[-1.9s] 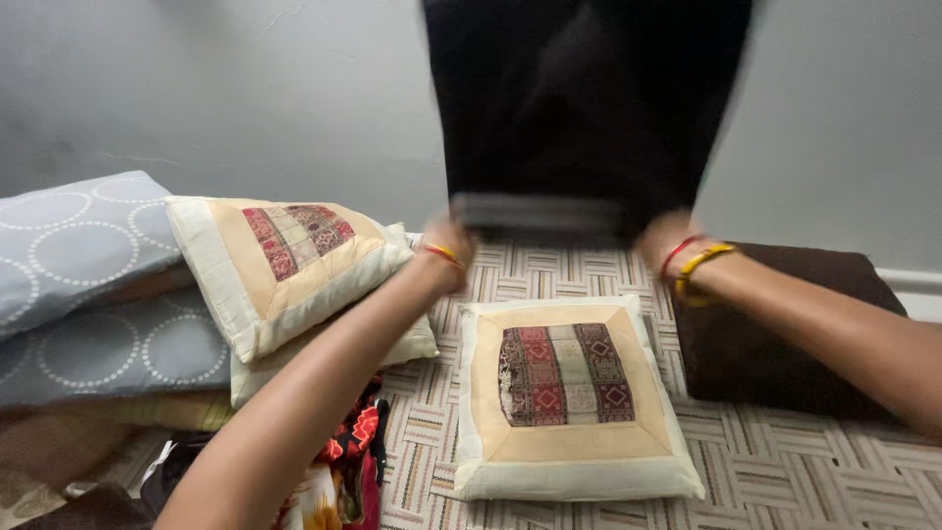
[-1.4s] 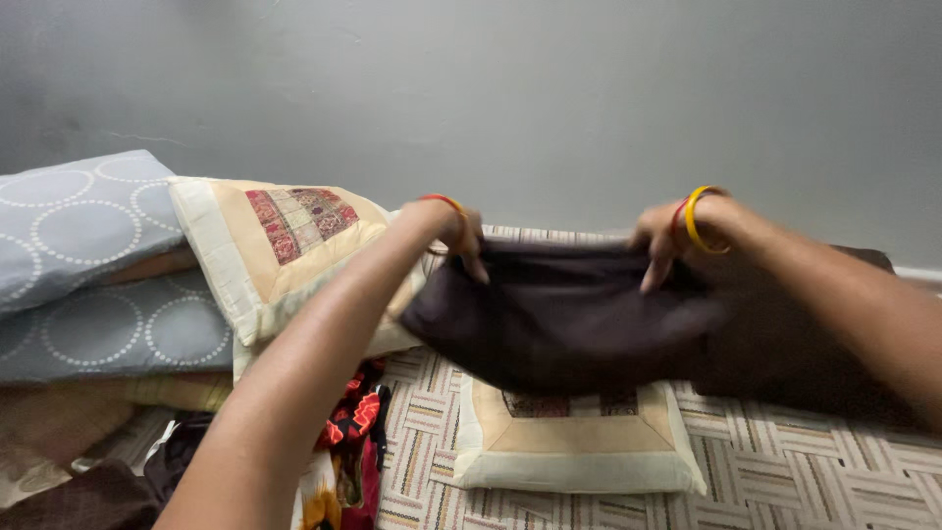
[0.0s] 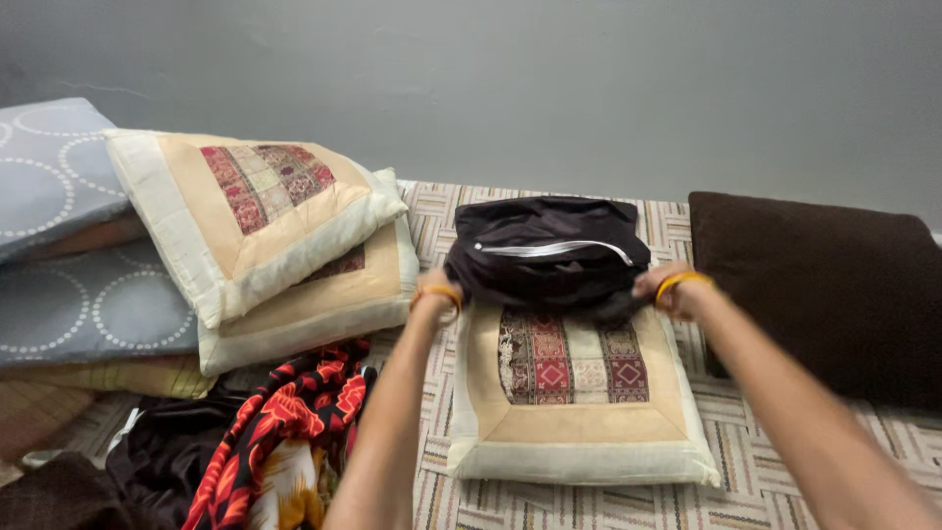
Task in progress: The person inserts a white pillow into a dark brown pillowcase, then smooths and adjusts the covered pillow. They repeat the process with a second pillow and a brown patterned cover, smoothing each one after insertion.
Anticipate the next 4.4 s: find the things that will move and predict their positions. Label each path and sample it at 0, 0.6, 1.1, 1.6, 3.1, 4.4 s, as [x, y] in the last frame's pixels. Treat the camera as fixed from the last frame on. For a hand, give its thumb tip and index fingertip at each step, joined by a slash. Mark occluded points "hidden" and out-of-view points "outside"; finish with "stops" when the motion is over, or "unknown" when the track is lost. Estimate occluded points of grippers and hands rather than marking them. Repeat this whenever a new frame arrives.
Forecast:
dark brown zippered pillowcase: [548, 258] [565, 322] [566, 214] [590, 125] [542, 232] [542, 232]
cream patchwork pillow with white back: [574, 371] [574, 371] [574, 371] [574, 371] [705, 404] [643, 296]
left hand: [461, 287]/[445, 279] [441, 297]/[450, 293] [434, 264]/[436, 262] [429, 164]/[438, 156] [526, 279]/[490, 283] [486, 271]/[481, 300]
right hand: [634, 290]/[637, 282] [690, 290]/[677, 291] [717, 263]/[700, 272] [749, 139]/[729, 127] [749, 320]/[768, 341] [684, 263]/[733, 234]

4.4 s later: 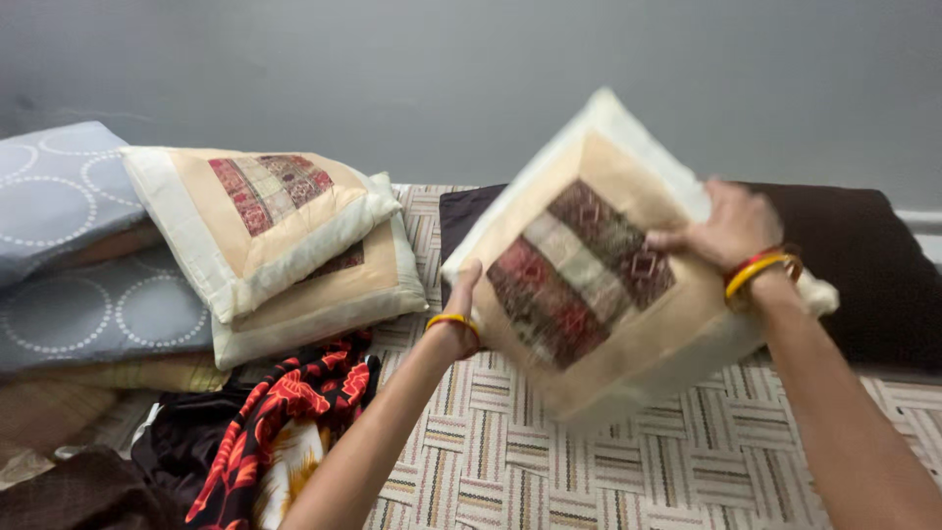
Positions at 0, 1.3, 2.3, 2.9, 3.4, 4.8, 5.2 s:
dark brown zippered pillowcase: [471, 213] [471, 213] [471, 213] [471, 213] [471, 213] [533, 229] [534, 235]
cream patchwork pillow with white back: [611, 272] [595, 310] [614, 308] [605, 297] [595, 269] [599, 307] [602, 320]
left hand: [474, 265]/[472, 295] [527, 380]/[552, 332] [597, 342]/[593, 331] [589, 346]/[593, 269] [577, 332]/[590, 246] [498, 285]/[505, 274] [495, 285]/[501, 278]
right hand: [648, 242]/[691, 214] [605, 292]/[643, 239] [583, 385]/[588, 279] [610, 325]/[625, 266] [597, 297]/[621, 255] [625, 360]/[622, 327] [622, 374]/[613, 343]

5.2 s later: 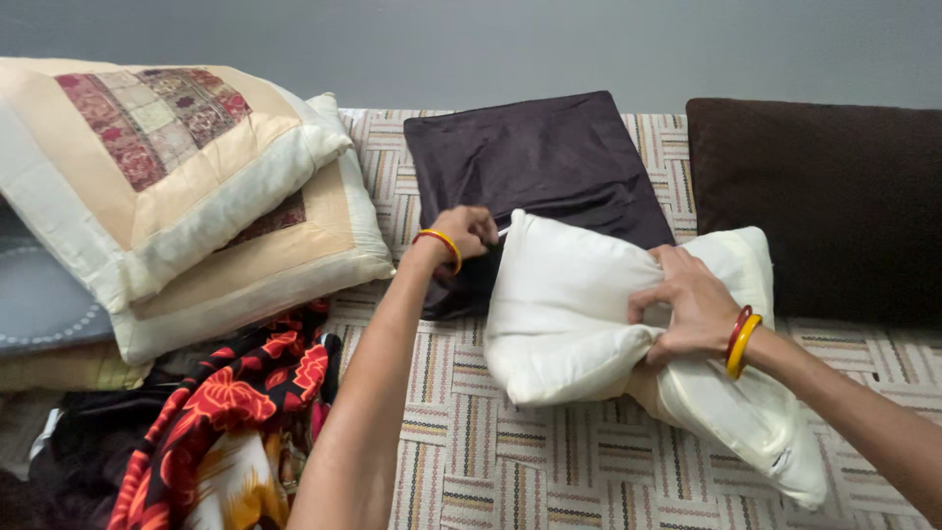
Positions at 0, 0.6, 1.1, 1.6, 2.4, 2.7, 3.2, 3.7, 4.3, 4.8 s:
dark brown zippered pillowcase: [530, 180] [529, 174] [538, 182] [563, 193] [563, 193] [563, 193] [563, 193] [520, 170] [513, 161] [498, 115]
cream patchwork pillow with white back: [640, 324] [641, 327] [624, 392] [634, 387] [636, 287] [612, 292] [624, 303] [631, 288] [597, 331] [608, 231]
left hand: [478, 241]/[486, 231] [475, 231]/[482, 196] [486, 243]/[518, 208] [603, 340]/[629, 297] [575, 255]/[545, 255] [674, 244]/[654, 232] [683, 299]/[669, 280] [501, 192]/[502, 185] [463, 217]/[491, 180] [478, 199]/[493, 169]
right hand: [643, 365]/[631, 323] [644, 357]/[632, 316] [623, 324]/[609, 271] [649, 295]/[652, 262] [652, 278]/[732, 218] [659, 305]/[625, 307] [690, 308]/[630, 318] [654, 315]/[643, 319] [637, 354]/[607, 314] [640, 246]/[636, 223]

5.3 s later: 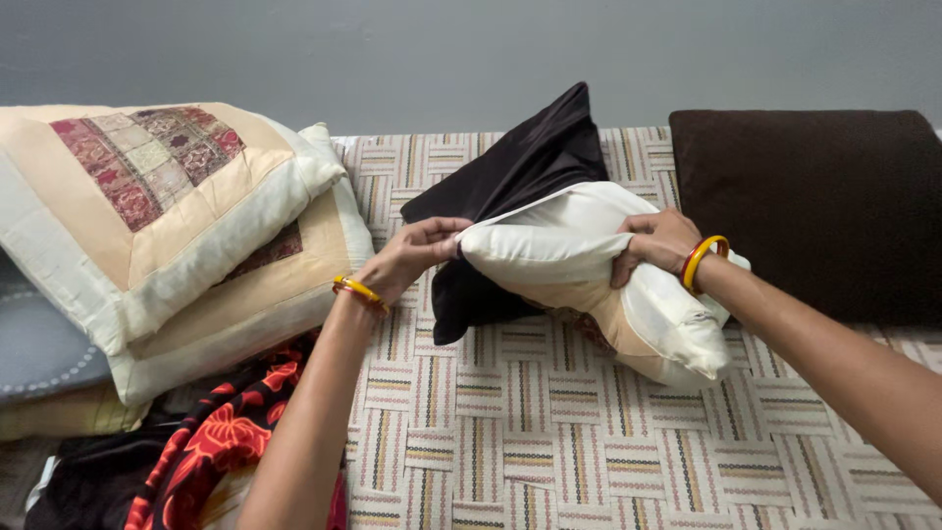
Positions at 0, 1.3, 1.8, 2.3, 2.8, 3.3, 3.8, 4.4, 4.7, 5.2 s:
dark brown zippered pillowcase: [515, 180] [576, 198] [623, 228] [616, 241] [709, 220] [645, 279] [658, 276] [678, 308] [701, 263] [704, 314]
cream patchwork pillow with white back: [606, 268] [627, 331] [655, 359] [656, 363] [675, 328] [680, 358] [669, 371] [663, 366] [687, 339] [682, 346]
left hand: [463, 250]/[466, 227] [561, 211]/[565, 184] [731, 280]/[723, 281] [712, 287]/[700, 279] [565, 252]/[521, 209] [577, 399]/[575, 383] [641, 304]/[650, 257] [713, 309]/[712, 311] [699, 311]/[646, 274] [640, 332]/[591, 346]
right hand: [623, 262]/[618, 249] [563, 335]/[592, 292] [566, 356]/[616, 315] [550, 357]/[593, 327] [663, 287]/[702, 285] [664, 302]/[696, 296] [621, 300]/[666, 301] [575, 329]/[594, 300] [654, 250]/[677, 245] [687, 386]/[698, 341]

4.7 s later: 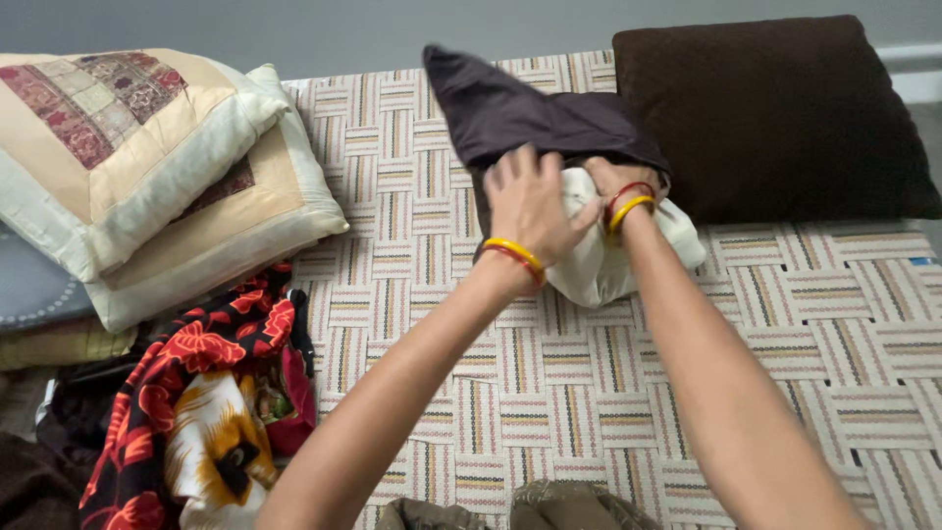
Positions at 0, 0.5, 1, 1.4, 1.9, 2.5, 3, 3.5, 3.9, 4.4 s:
dark brown zippered pillowcase: [545, 130] [533, 149] [501, 136] [493, 128] [451, 147] [460, 164] [504, 107] [522, 190] [507, 174] [508, 170]
cream patchwork pillow with white back: [611, 243] [599, 245] [556, 200] [558, 168] [520, 148] [515, 128] [531, 161] [527, 229] [488, 218] [509, 208]
left hand: [599, 203]/[555, 175] [558, 233]/[519, 251] [524, 183]/[507, 206] [507, 136]/[508, 179] [492, 223]/[490, 205] [555, 243]/[556, 196] [516, 226]/[513, 180] [489, 273]/[464, 255] [423, 292]/[433, 255] [373, 312]/[398, 278]
right hand: [590, 167]/[615, 162] [608, 283]/[615, 240] [523, 285]/[614, 183] [531, 214]/[557, 157] [536, 145]/[541, 122] [523, 127]/[540, 100] [577, 214]/[579, 117] [612, 233]/[603, 231] [574, 217]/[549, 200] [451, 272]/[432, 275]

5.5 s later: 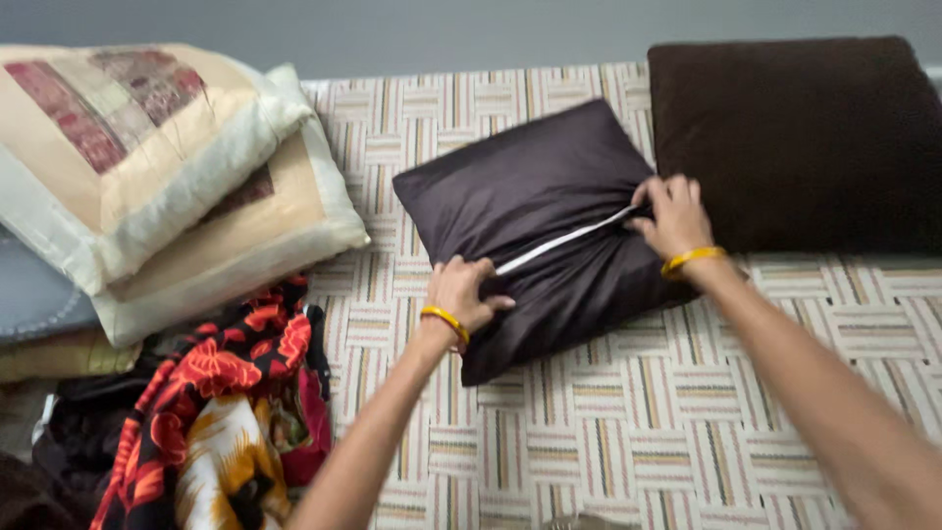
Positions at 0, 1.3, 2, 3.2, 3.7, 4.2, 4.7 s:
dark brown zippered pillowcase: [542, 236] [523, 269] [521, 265] [518, 258] [519, 265] [515, 262] [510, 260]
left hand: [511, 297]/[490, 273] [480, 262]/[461, 224] [351, 266]/[366, 246] [508, 330]/[503, 307] [411, 320]/[412, 310] [401, 331]/[395, 306] [415, 338]/[408, 321]
right hand: [634, 221]/[645, 194] [564, 239]/[573, 194] [704, 177]/[658, 172] [555, 302]/[547, 286] [573, 281]/[585, 269] [413, 323]/[398, 320] [430, 318]/[432, 312]

